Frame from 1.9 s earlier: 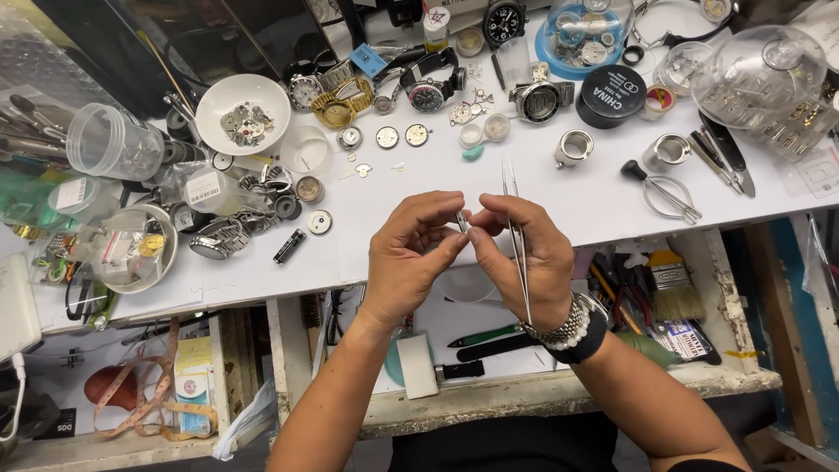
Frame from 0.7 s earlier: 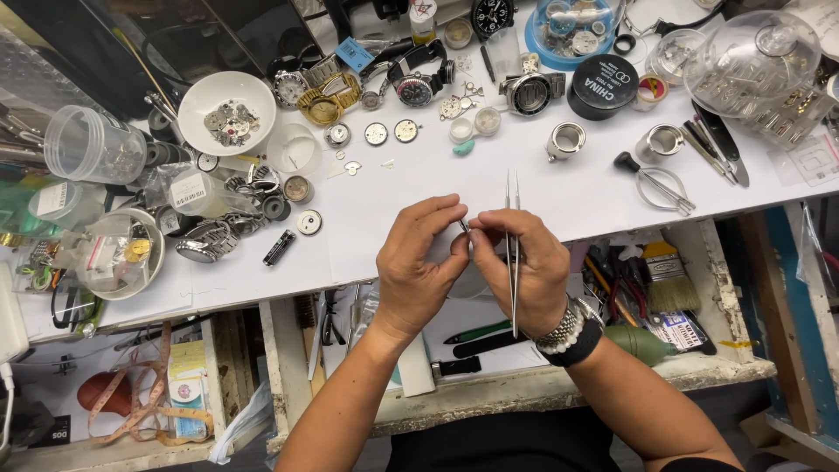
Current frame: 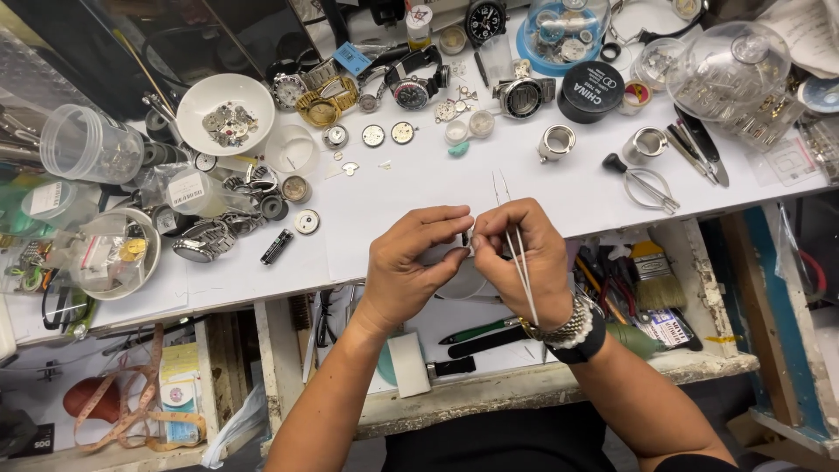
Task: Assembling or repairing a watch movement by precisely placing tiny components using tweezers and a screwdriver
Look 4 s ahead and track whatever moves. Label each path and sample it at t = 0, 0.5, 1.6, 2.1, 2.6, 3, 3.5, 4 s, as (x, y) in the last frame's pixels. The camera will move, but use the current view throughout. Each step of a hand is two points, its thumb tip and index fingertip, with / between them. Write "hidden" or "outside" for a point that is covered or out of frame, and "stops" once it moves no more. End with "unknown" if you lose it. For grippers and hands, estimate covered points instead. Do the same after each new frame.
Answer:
steel tweezers: (516, 252) (505, 170) (491, 237) (492, 237) (474, 250) (478, 252) (480, 241) (478, 244)
round black-rimmed watch movement: (465, 239) (415, 199) (395, 192) stops
translucent plastic spacer ring: (471, 236) hidden (499, 150) stops
left hand: (469, 246)/(469, 216) (413, 214)/(407, 179) (379, 198)/(388, 174) (381, 199)/(388, 175) (376, 198)/(385, 178) (368, 197)/(385, 179) (370, 195)/(390, 179) (371, 194)/(393, 180)
right hand: (476, 238)/(488, 233) (493, 156)/(488, 152) (450, 221)/(445, 209) (449, 218)/(445, 207) (433, 228)/(428, 210) (437, 229)/(434, 213) (436, 219)/(431, 206) (431, 220)/(428, 206)

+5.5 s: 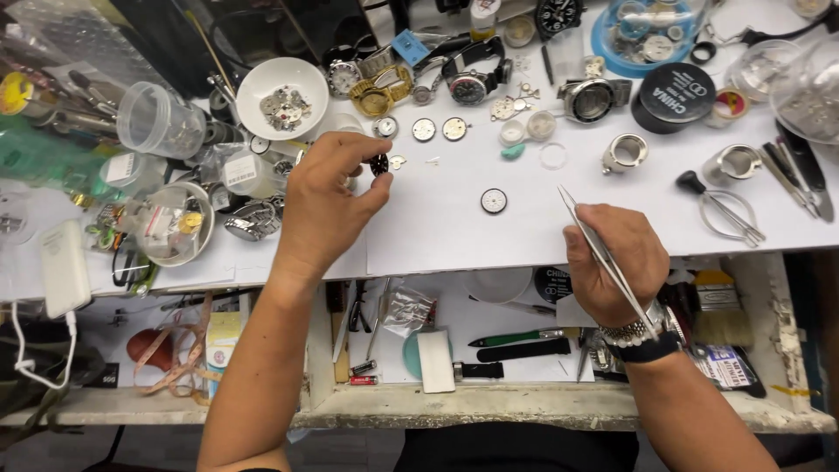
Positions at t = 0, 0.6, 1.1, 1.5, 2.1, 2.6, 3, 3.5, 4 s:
steel tweezers: (607, 260) (595, 261) (593, 259) (594, 262) (589, 261) (593, 260) (595, 247) (594, 244) (600, 224)
black watch dial with grey metal back: (378, 163) (393, 155) (394, 155) (389, 150) (442, 156) (465, 149) (460, 204) (454, 200) (456, 165)
left hand: (385, 176)/(389, 143) (392, 172)/(405, 126) (392, 173)/(405, 127) (394, 163)/(396, 133) (445, 165)/(431, 166) (465, 161)/(455, 157) (465, 215)/(450, 218) (457, 214)/(443, 220) (450, 179)/(443, 175)
right hand: (573, 224)/(584, 210) (566, 228)/(576, 214) (567, 228)/(575, 214) (567, 227)/(574, 213) (566, 228)/(577, 214) (575, 224)/(584, 215) (576, 225)/(584, 204) (578, 219)/(590, 203) (579, 207)/(593, 189)

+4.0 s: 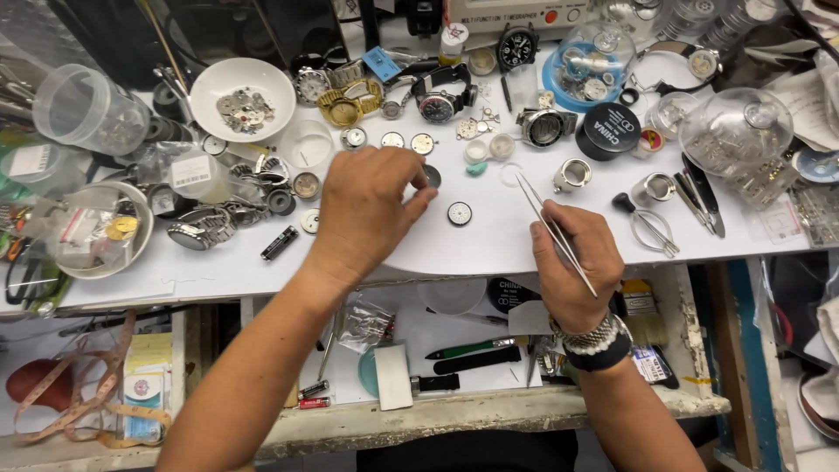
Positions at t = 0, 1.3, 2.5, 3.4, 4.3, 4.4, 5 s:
steel tweezers: (557, 236) (539, 249) (510, 269) (517, 278) (503, 279) stops
black watch dial with grey metal back: (429, 177) (448, 160) (440, 160) stops
left hand: (421, 191)/(418, 186) (444, 169)/(438, 168) (453, 243)/(434, 229) (458, 234)/(443, 224) (453, 232)/(444, 226) stops
right hand: (539, 221)/(551, 204) (526, 231)/(532, 218) (491, 258)/(498, 242) (485, 255)/(489, 244) (471, 255)/(477, 246) stops

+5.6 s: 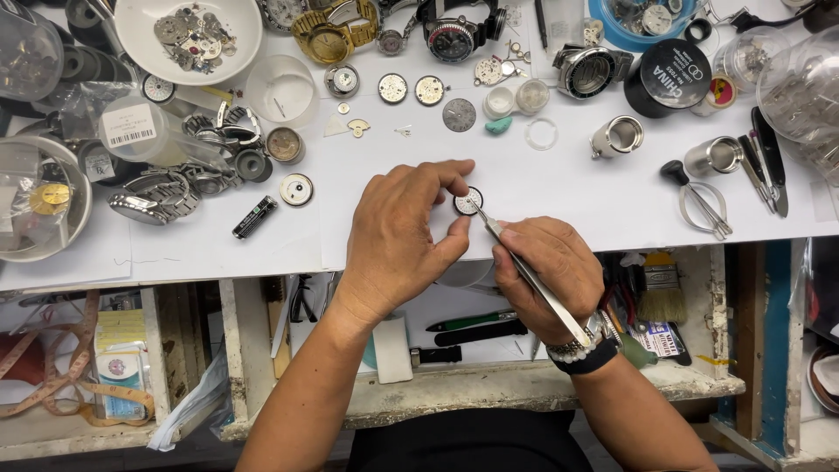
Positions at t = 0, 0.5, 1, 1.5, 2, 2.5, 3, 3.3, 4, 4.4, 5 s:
steel tweezers: (531, 275) (537, 278) (534, 278) (531, 278) (525, 280) (527, 278) (532, 280) (532, 280) (548, 259) (549, 270) (546, 270)
left hand: (460, 220)/(465, 196) (465, 220)/(463, 179) (467, 219)/(461, 181) (465, 216)/(464, 184) (472, 215)/(460, 184) (472, 216)/(459, 186) (471, 216)/(460, 185) (472, 215)/(461, 185) (482, 219)/(464, 180) stops
right hand: (490, 242)/(499, 234) (496, 245)/(505, 235) (491, 245)/(502, 235) (490, 244)/(497, 236) (490, 253)/(494, 242) (492, 253)/(498, 242) (494, 251)/(502, 241) (492, 247)/(501, 242) (516, 235)/(527, 217) (504, 241)/(514, 225) (504, 240)/(511, 227)

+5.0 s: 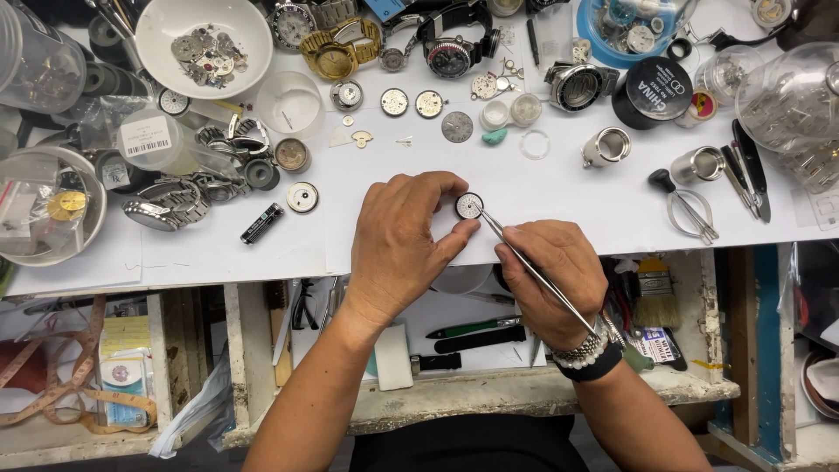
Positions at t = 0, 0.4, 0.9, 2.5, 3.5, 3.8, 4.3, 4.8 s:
steel tweezers: (539, 271) (549, 264) (566, 246) (556, 195) (616, 287) (549, 387) (522, 396) (523, 394)
small, nearly empty white bowl: (460, 277) (460, 277) (460, 277) (460, 277) (457, 289) (439, 343) stops
left hand: (476, 224)/(460, 189) (476, 224)/(461, 191) (456, 231)/(429, 246) outside (467, 321)/(452, 260) (453, 367)/(441, 308) (451, 356)/(434, 310) (452, 358)/(430, 304)
right hand: (498, 244)/(505, 231) (513, 235)/(520, 224) (531, 213)/(539, 204) (512, 175)/(518, 159) (574, 262)/(579, 242) (513, 371)/(521, 357) (490, 382)/(497, 368) (490, 379)/(496, 367)

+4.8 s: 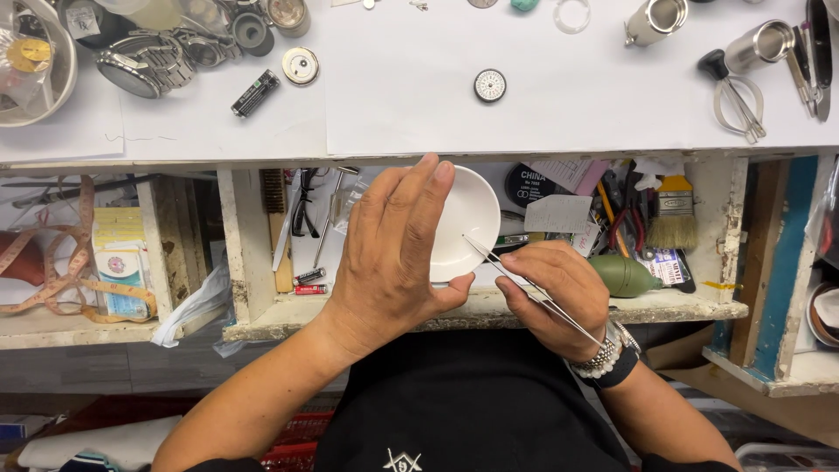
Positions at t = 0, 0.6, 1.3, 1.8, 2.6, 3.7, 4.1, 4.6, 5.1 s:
steel tweezers: (532, 291) (565, 263) (551, 245) (654, 136) (577, 58) (567, 35) (585, 101) (603, 35) (547, 55)
small, nearly empty white bowl: (442, 223) (445, 224) (454, 239) (474, 119) (393, 100) (417, 84) (421, 71) (387, 109) (388, 116)
left hand: (459, 255)/(443, 175) (470, 263)/(422, 163) (488, 288)/(416, 189) (516, 195)/(420, 20) (439, 153)/outside (459, 139)/outside (461, 127)/outside (429, 163)/(305, 12) (429, 167)/(309, 29)
right hand: (498, 277)/(506, 263) (543, 268)/(542, 240) (524, 246)/(529, 216) (617, 104)/(643, 63) (541, 39)/(556, 4) (534, 19)/outside (531, 79)/(538, 44) (558, 27)/outside (524, 50)/(527, 15)

